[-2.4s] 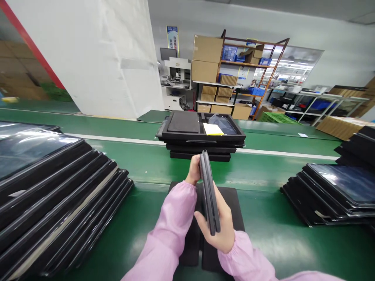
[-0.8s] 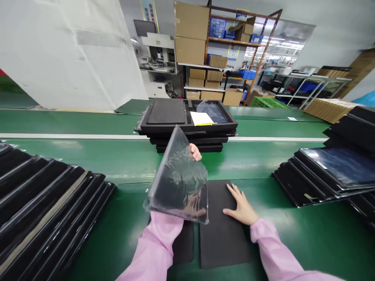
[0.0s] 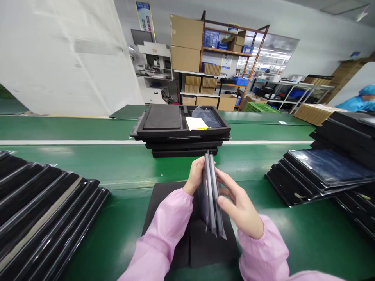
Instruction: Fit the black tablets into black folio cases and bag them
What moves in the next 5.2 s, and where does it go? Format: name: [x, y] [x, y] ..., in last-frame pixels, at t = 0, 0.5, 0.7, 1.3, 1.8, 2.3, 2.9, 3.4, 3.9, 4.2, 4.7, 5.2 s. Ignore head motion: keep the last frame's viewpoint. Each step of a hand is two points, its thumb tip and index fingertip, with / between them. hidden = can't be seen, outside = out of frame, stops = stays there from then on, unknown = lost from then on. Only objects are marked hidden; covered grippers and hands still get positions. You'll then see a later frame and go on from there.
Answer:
pair of dark tablets in clear plastic bags: [212, 195] [213, 197] [215, 198] [214, 198] [211, 196] [213, 206] [214, 207] [215, 208] [219, 216] [222, 223] [221, 218] [220, 205]
left hand: [203, 157]/[212, 165] [203, 163]/[214, 159] [205, 164]/[214, 162] [204, 161]/[212, 164] [199, 157]/[207, 164] [202, 163]/[210, 169] [205, 165]/[211, 170] [205, 165]/[212, 170] [208, 173]/[215, 176] [212, 179]/[218, 180] [211, 176]/[217, 177] [208, 167]/[214, 168]
right hand: [215, 193]/[213, 166] [215, 197]/[209, 171] [218, 199]/[212, 172] [220, 197]/[210, 173] [216, 195]/[207, 174] [217, 210]/[209, 179] [221, 262]/[215, 179] [226, 235]/[217, 179] [230, 246]/[222, 186] [223, 250]/[222, 187] [211, 226]/[210, 178] [227, 192]/[209, 176]

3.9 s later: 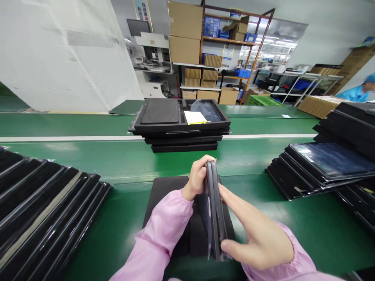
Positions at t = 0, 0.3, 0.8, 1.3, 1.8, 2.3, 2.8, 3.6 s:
pair of dark tablets in clear plastic bags: [214, 210] [217, 217] [217, 211] [217, 199] [228, 193] [229, 193] [225, 184] [223, 181]
left hand: [204, 167]/[212, 170] [208, 173]/[215, 174] [207, 170]/[214, 171] [204, 161]/[212, 162] [222, 164]/[220, 157] [222, 164]/[217, 160] [218, 158]/[213, 155] [218, 154]/[213, 155]
right hand: [226, 239]/[217, 180] [219, 242]/[217, 181] [207, 220]/[207, 172] [224, 186]/[206, 170] [241, 183]/[220, 176] [241, 183]/[223, 176] [246, 186]/[224, 173] [241, 181]/[222, 168]

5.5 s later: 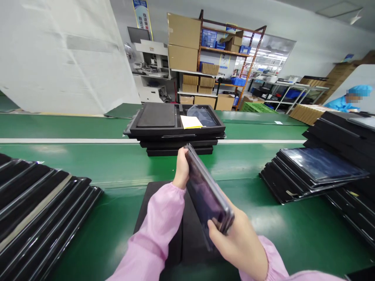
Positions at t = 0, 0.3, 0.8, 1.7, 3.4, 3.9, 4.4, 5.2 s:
pair of dark tablets in clear plastic bags: [207, 195] [194, 189] [195, 188] [199, 190] [204, 198] [204, 201] [207, 206] [210, 212]
left hand: [184, 150]/[188, 155] [183, 150]/[188, 148] [186, 150]/[190, 150] [190, 151]/[193, 150] [199, 154]/[203, 154] [202, 155]/[206, 156] [212, 166]/[215, 160] [220, 186]/[218, 165]
right hand: [210, 226]/[204, 185] [199, 233]/[191, 184] [204, 241]/[196, 185] [208, 226]/[197, 193] [202, 228]/[196, 185] [204, 230]/[197, 191] [210, 200]/[206, 175] [214, 182]/[213, 165]

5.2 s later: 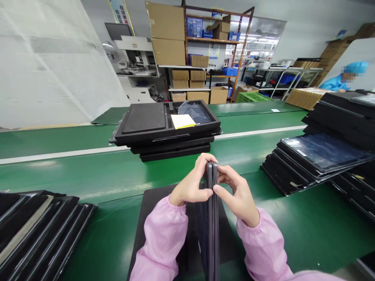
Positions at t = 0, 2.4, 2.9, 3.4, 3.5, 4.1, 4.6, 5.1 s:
pair of dark tablets in clear plastic bags: [210, 222] [203, 200] [213, 205] [218, 210] [219, 213] [223, 217] [222, 219] [217, 217]
left hand: [219, 191]/[216, 166] [183, 143]/[194, 169] [196, 148]/[201, 173] [203, 152]/[203, 174] [205, 153]/[206, 176] [211, 158]/[212, 183] [211, 158]/[211, 183] [205, 154]/[207, 178]
right hand: [213, 186]/[209, 167] [205, 235]/[197, 189] [222, 246]/[204, 200] outside/[212, 210] outside/[212, 205] [226, 274]/[212, 201] [223, 279]/[212, 197] outside/[207, 187]

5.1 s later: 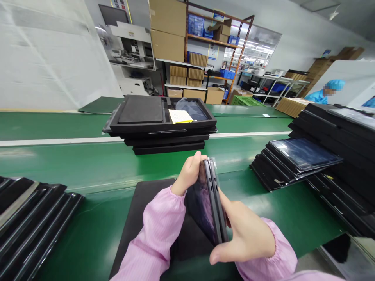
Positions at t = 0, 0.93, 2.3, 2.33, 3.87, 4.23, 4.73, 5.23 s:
pair of dark tablets in clear plastic bags: [210, 203] [204, 216] [200, 189] [198, 192] [193, 197] [190, 200] [180, 206] [182, 200]
left hand: [202, 147]/[202, 170] [203, 150]/[203, 176] [175, 138]/[184, 155] [175, 138]/[184, 155] [172, 137]/[178, 154] [169, 137]/[172, 156] [135, 140]/[162, 165] [141, 169]/[168, 183]
right hand: [201, 268]/[202, 178] [200, 267]/[198, 187] [207, 212]/[202, 194] [203, 215]/[198, 192] [202, 200]/[188, 178] [191, 203]/[183, 188] [191, 192]/[195, 175] [198, 209]/[198, 202]

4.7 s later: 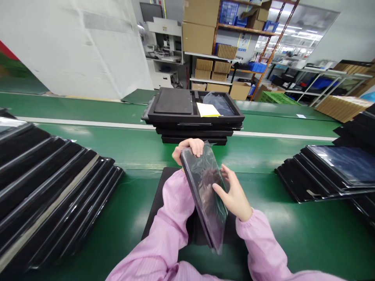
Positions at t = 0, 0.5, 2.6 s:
pair of dark tablets in clear plastic bags: [205, 195] [206, 190] [189, 192]
left hand: [173, 128]/[192, 154] [175, 155]/[194, 172] [181, 213]/[182, 203]
right hand: [214, 185]/[217, 169] [221, 201]/[219, 195] [224, 191]/[221, 193]

